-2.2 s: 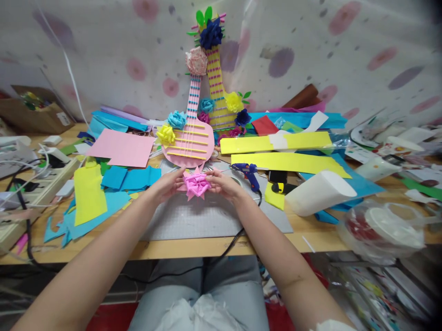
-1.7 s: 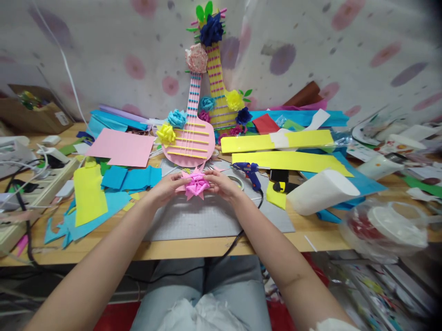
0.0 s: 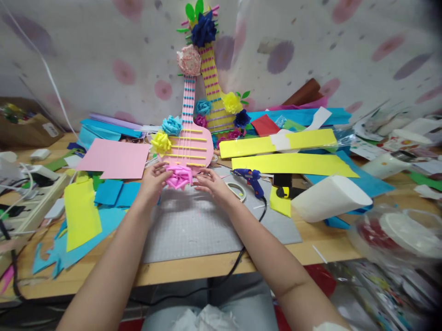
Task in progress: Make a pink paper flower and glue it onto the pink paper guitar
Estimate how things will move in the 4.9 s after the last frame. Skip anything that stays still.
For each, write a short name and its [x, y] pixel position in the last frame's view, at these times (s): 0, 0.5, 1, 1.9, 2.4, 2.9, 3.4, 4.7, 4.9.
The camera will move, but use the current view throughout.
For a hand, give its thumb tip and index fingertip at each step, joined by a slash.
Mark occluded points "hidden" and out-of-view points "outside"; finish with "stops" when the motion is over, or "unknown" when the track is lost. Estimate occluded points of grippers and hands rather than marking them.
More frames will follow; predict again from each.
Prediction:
pink paper flower: [180, 177] [196, 180] [193, 182] [192, 186] [165, 168] [160, 156] [161, 159] [163, 181] [168, 185]
left hand: [173, 172]/[165, 163] [182, 180]/[177, 181] [186, 182]/[179, 180] [199, 194]/[188, 176] [174, 175]/[162, 158] [165, 163]/[160, 146] [165, 167]/[160, 147] [147, 174]/[164, 171] [151, 175]/[169, 174]
right hand: [197, 179]/[200, 172] [201, 179]/[207, 173] [197, 183]/[206, 174] [196, 185]/[204, 176] [195, 184]/[204, 174] [196, 187]/[204, 177] [196, 187]/[204, 178] [243, 194]/[255, 199] [249, 189]/[257, 186]

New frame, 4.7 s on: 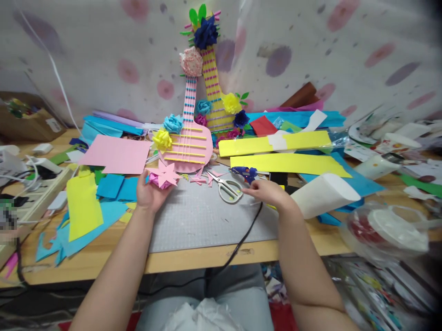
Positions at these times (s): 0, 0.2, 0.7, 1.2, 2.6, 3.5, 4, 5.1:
pink paper flower: [164, 175] [168, 179] [174, 183] [176, 186] [174, 185] [175, 185] [175, 186] [169, 181]
blue hot glue gun: [249, 175] [249, 174] [228, 173] [206, 183] [206, 184] [206, 184] [208, 182] [229, 173]
left hand: [149, 168]/[165, 166] [153, 169]/[170, 169] [154, 171]/[177, 172] [165, 173]/[183, 177] [163, 174]/[181, 176] [164, 174]/[181, 177] [164, 174]/[180, 176] [153, 172]/[173, 170]
right hand: [240, 190]/[252, 195] [246, 186]/[254, 183] [222, 180]/[221, 180] [200, 191]/[202, 192] [200, 191]/[199, 187] [200, 193]/[200, 189] [201, 190]/[201, 186] [220, 178]/[220, 177]

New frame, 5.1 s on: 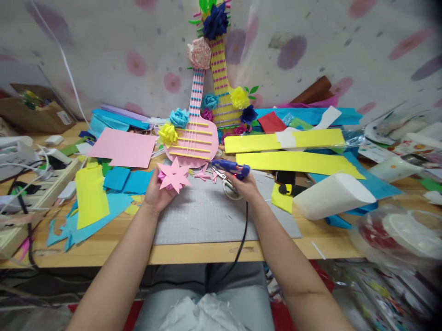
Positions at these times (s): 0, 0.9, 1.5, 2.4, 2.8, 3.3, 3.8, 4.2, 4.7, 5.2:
pink paper flower: [173, 176] [138, 157] [153, 153] [86, 171] [145, 179] [159, 173] [156, 177] [163, 176] stops
pink paper guitar: [193, 137] [193, 137] [193, 137] [190, 164] [197, 168] stops
blue hot glue gun: [234, 169] [255, 175] stops
left hand: [158, 166]/[177, 165] [114, 155]/[136, 148] [134, 146]/[151, 143] [36, 155]/[80, 152] [162, 185]/[136, 158] [174, 178]/[148, 156] [170, 183]/[151, 164] [174, 180]/[158, 164] stops
right hand: [225, 174]/[224, 173] [268, 171]/[291, 155] [214, 141]/[214, 140] [220, 171]/[220, 167] [221, 176]/[221, 173] stops

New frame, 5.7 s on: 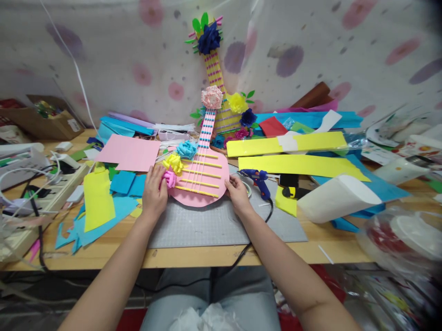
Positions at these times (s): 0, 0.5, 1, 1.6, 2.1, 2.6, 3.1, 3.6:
left hand: [165, 180]/[168, 169] [155, 179]/[150, 169] [158, 182]/[158, 182] [165, 181]/[164, 183] [164, 180]/[163, 183] [160, 180]/[152, 161] [163, 183]/[151, 162] [164, 185]/[151, 163]

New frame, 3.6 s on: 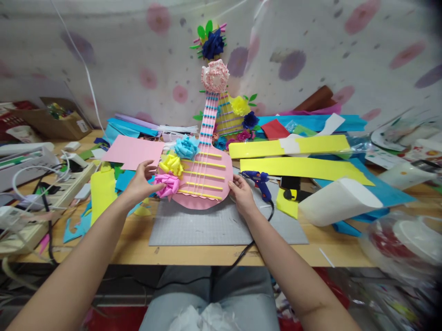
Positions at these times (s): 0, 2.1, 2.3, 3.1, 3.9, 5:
pink paper flower: [167, 186] [179, 165] stops
pink paper guitar: [202, 169] [206, 177] stops
left hand: [167, 184]/[155, 163] [182, 162]/[177, 158] [182, 163]/[176, 157] [179, 162]/[178, 156] stops
right hand: [228, 180]/[229, 175] [210, 201]/[212, 191] [216, 204]/[219, 204] [189, 167]/[180, 147] [187, 156]/[179, 150] [183, 160]/[178, 159]

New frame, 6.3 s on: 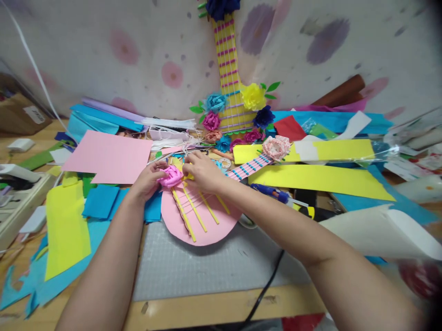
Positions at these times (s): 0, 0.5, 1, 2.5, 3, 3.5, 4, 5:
right hand: [185, 178]/[185, 175] [180, 179]/[181, 177] [180, 178]/[182, 178] [182, 175]/[182, 174] [183, 176]/[183, 175] [188, 169]/[190, 170] [213, 157]/[217, 168] [237, 192]/[240, 186]

